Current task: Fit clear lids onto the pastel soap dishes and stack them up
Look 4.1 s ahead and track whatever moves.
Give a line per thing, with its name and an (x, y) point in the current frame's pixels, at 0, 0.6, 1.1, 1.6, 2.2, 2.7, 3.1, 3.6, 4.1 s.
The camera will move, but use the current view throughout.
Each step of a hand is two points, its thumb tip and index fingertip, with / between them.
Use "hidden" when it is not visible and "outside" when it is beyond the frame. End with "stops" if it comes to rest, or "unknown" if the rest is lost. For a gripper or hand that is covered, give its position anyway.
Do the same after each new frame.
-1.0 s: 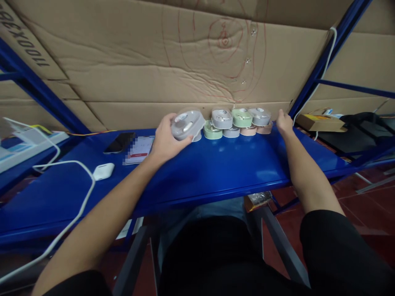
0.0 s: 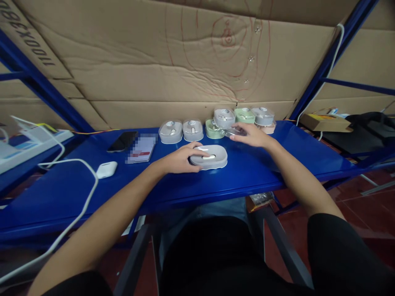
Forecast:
clear soap dish lid: (235, 131) (232, 136) (233, 137) (233, 136) (212, 150) (211, 151) (210, 149) (210, 147) (210, 151)
gray slotted soap dish tray: (209, 156) (199, 142) (202, 141) (211, 156) stops
left hand: (201, 169)/(211, 155) (194, 148)/(194, 147) (195, 149)/(197, 148) (203, 170)/(209, 157) (208, 170)/(208, 141) (208, 168)/(206, 138) (208, 166)/(205, 137) (208, 164)/(205, 137) (205, 168)/(205, 139)
right hand: (227, 140)/(227, 130) (227, 142)/(229, 137) (227, 147)/(227, 139) (227, 144)/(227, 137) (213, 166)/(207, 141) (211, 166)/(207, 143) (211, 165)/(207, 141) (211, 161)/(207, 139) (211, 165)/(208, 142)

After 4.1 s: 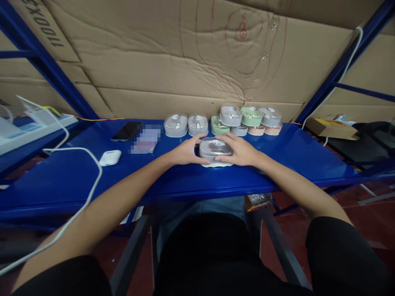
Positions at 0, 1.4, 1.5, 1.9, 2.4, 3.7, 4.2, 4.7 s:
clear soap dish lid: (215, 147) (271, 91) (271, 96) (264, 101) (269, 100) stops
gray slotted soap dish tray: (215, 154) (268, 96) (269, 101) (264, 106) (268, 107) stops
cream soap dish base: (217, 164) (262, 101) (262, 105) hidden hidden hidden hidden hidden
clear soap dish lid: (198, 123) (198, 123) (198, 123) (198, 123) (197, 122) (207, 148) (238, 133) (235, 141)
gray slotted soap dish tray: (198, 130) (198, 130) (198, 130) (198, 130) (197, 130) (211, 156) (214, 148) (197, 133)
left hand: (208, 165)/(210, 136) (200, 139)/(198, 125) (201, 140)/(200, 127) (199, 139)/(199, 127) (187, 131)/(187, 127) (206, 165)/(209, 133) (206, 157)/(209, 152) (196, 142)/(192, 139)
right hand: (215, 161)/(212, 138) (261, 105)/(279, 90) (263, 105)/(280, 94) (260, 105)/(279, 99) (200, 139)/(200, 125) (205, 165)/(201, 137) (230, 141)/(233, 134) (231, 153)/(229, 136)

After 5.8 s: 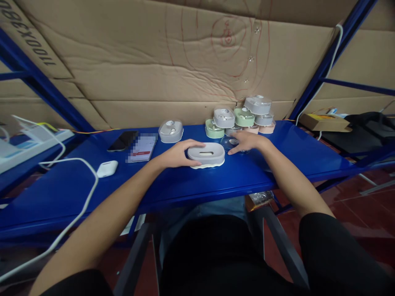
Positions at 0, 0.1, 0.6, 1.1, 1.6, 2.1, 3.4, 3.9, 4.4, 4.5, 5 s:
clear soap dish lid: (230, 142) (230, 140) (212, 150) (208, 147) (234, 90) (233, 102) stops
gray slotted soap dish tray: (206, 154) (207, 154) (214, 158) (208, 153) (234, 97) (233, 108) (236, 109) stops
clear soap dish lid: (170, 128) (170, 128) (170, 128) (170, 128) (170, 128) (171, 127) (205, 153) (223, 133) (227, 133) (227, 136) (228, 143)
gray slotted soap dish tray: (171, 136) (171, 136) (171, 136) (171, 136) (171, 136) (173, 132) (205, 159) (205, 155) (195, 134) (187, 134) (188, 140)
cream soap dish base: hidden hidden hidden hidden hidden hidden (213, 169) (209, 161) stops
left hand: (202, 165)/(206, 148) (202, 165)/(206, 142) (210, 172)/(205, 137) (205, 163)/(203, 135) (194, 139)/(187, 123) (189, 140)/(184, 123) (206, 171)/(205, 138) (205, 168)/(208, 144) (193, 141)/(194, 143) (189, 139)/(186, 142) (190, 152)/(186, 141)
right hand: (228, 155)/(227, 138) (227, 151)/(228, 138) (211, 163)/(204, 140) (214, 165)/(203, 138) (230, 101)/(242, 87) (225, 105)/(241, 99) (204, 171)/(203, 146) (221, 143)/(222, 133) (224, 140)/(228, 135) (225, 145)/(226, 136) (229, 155)/(224, 137)

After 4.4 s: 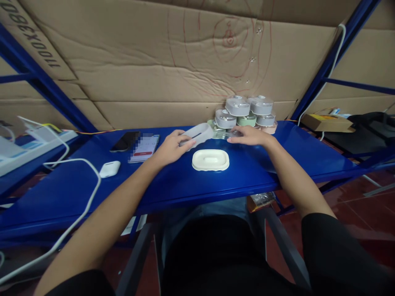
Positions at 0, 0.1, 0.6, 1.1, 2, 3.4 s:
clear soap dish lid: (228, 134) (228, 137) (229, 143) (231, 142) (212, 149) (207, 151)
gray slotted soap dish tray: (197, 135) (190, 135) (190, 141) (212, 154) (211, 157) (207, 158)
left hand: (195, 142)/(195, 144) (191, 140)/(188, 142) (192, 153)/(188, 142) (207, 167)/(208, 146) (209, 170)/(205, 138) (205, 167)/(203, 144)
right hand: (226, 141)/(229, 135) (227, 146)/(228, 137) (231, 156)/(226, 137) (230, 153)/(227, 138) (216, 163)/(207, 141) (212, 168)/(201, 143)

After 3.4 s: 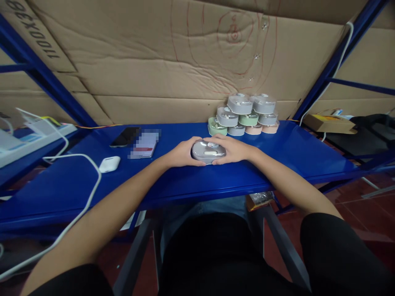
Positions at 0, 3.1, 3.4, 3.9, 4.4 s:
clear soap dish lid: (208, 149) (212, 86) (213, 87) (217, 84) (208, 147)
gray slotted soap dish tray: (208, 155) (213, 94) (212, 95) (215, 92) (208, 155)
cream soap dish base: hidden hidden hidden (209, 97) (208, 163)
stack of pastel soap dishes: (244, 123) (208, 124) stops
left hand: (206, 165)/(204, 141) (183, 140)/(177, 129) (184, 135)/(179, 133) (201, 149)/(195, 148) (206, 163)/(204, 140)

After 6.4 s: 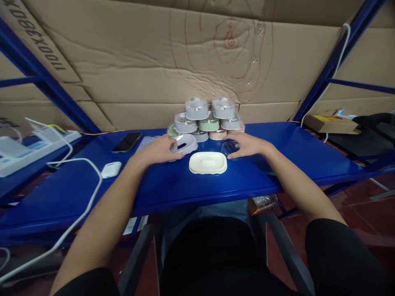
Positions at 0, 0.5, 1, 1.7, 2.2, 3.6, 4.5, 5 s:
clear soap dish lid: (230, 147) (222, 155) (227, 140) (207, 162) (238, 122) (212, 155) (259, 142) (253, 125)
gray slotted soap dish tray: (185, 146) (188, 149) (191, 145) (190, 137) (208, 153) (213, 162) (258, 148) (253, 130)
cream soap dish base: (208, 163) (208, 163) (208, 163) (208, 163) (208, 163) (208, 163) (254, 153) (253, 135)
left hand: (184, 157)/(175, 153) (187, 161)/(187, 148) (190, 158)/(189, 139) (193, 150)/(187, 129) (206, 169)/(208, 142) (212, 175)/(205, 136) (212, 168)/(207, 141) (210, 167)/(208, 142)
right hand: (227, 160)/(220, 142) (225, 177)/(209, 148) (225, 155)/(219, 133) (206, 177)/(199, 154) (234, 128)/(232, 113) (209, 170)/(205, 146) (255, 152)/(259, 134) (256, 120)/(260, 120)

